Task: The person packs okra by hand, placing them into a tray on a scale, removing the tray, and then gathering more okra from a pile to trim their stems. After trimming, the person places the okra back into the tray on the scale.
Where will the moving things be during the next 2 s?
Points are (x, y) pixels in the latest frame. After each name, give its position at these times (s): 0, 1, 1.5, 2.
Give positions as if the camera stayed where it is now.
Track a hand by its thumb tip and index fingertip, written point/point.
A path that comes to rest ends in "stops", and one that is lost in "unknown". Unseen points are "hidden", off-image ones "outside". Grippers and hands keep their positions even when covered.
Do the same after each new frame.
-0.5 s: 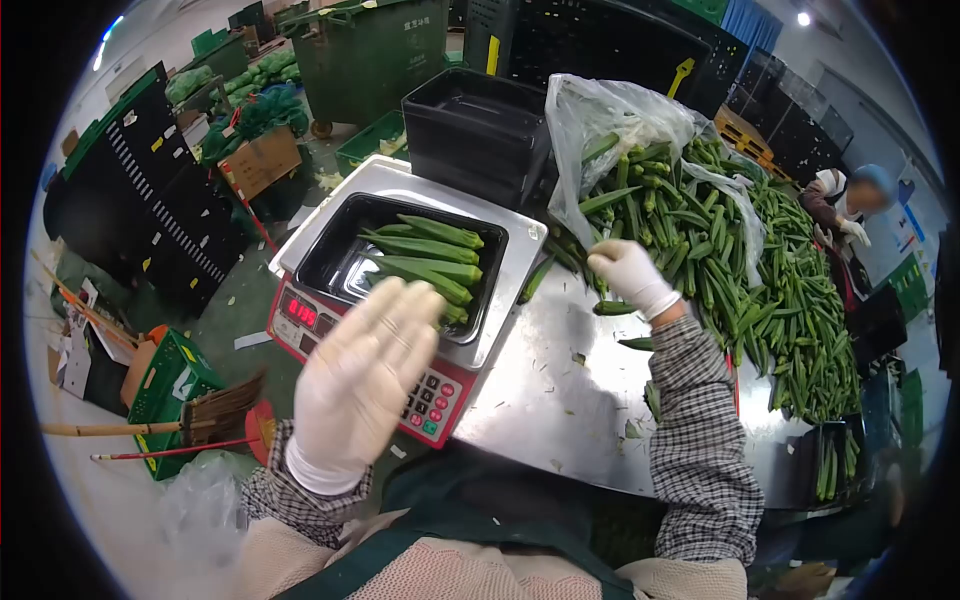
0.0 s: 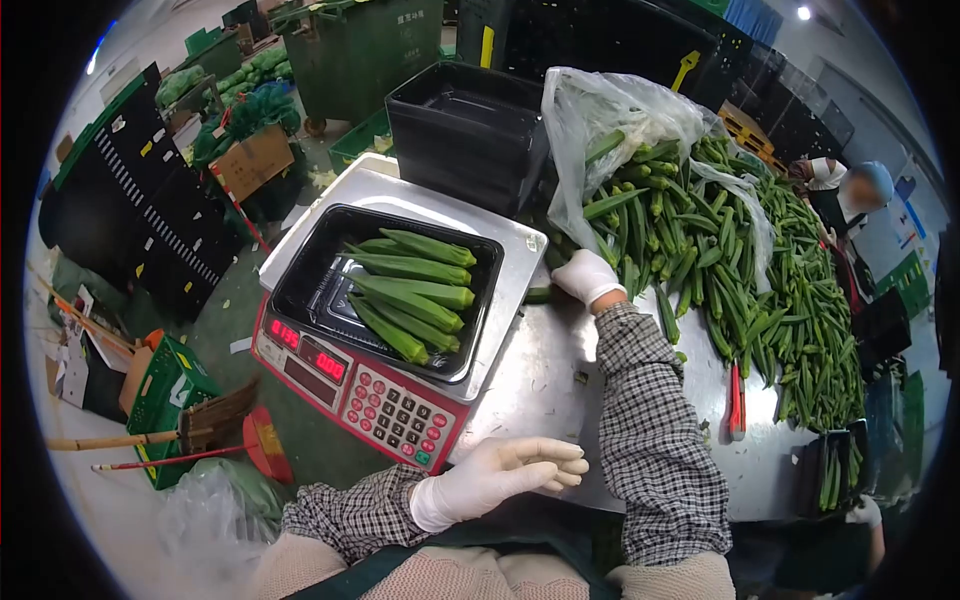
green okra pod: (540, 295) (539, 434) (587, 409) (583, 411)
green okra pod: hidden (615, 337) (605, 396) (599, 404)
green okra pod: (621, 323) (621, 323) (622, 320) (639, 409)
left hand: (550, 468)/(575, 452) (556, 441)/(575, 442) (612, 418)/(621, 412) (603, 416)/(620, 416)
right hand: (555, 271)/(571, 273) (644, 348)/(643, 336) (649, 323)/(645, 310) (670, 396)/(657, 397)

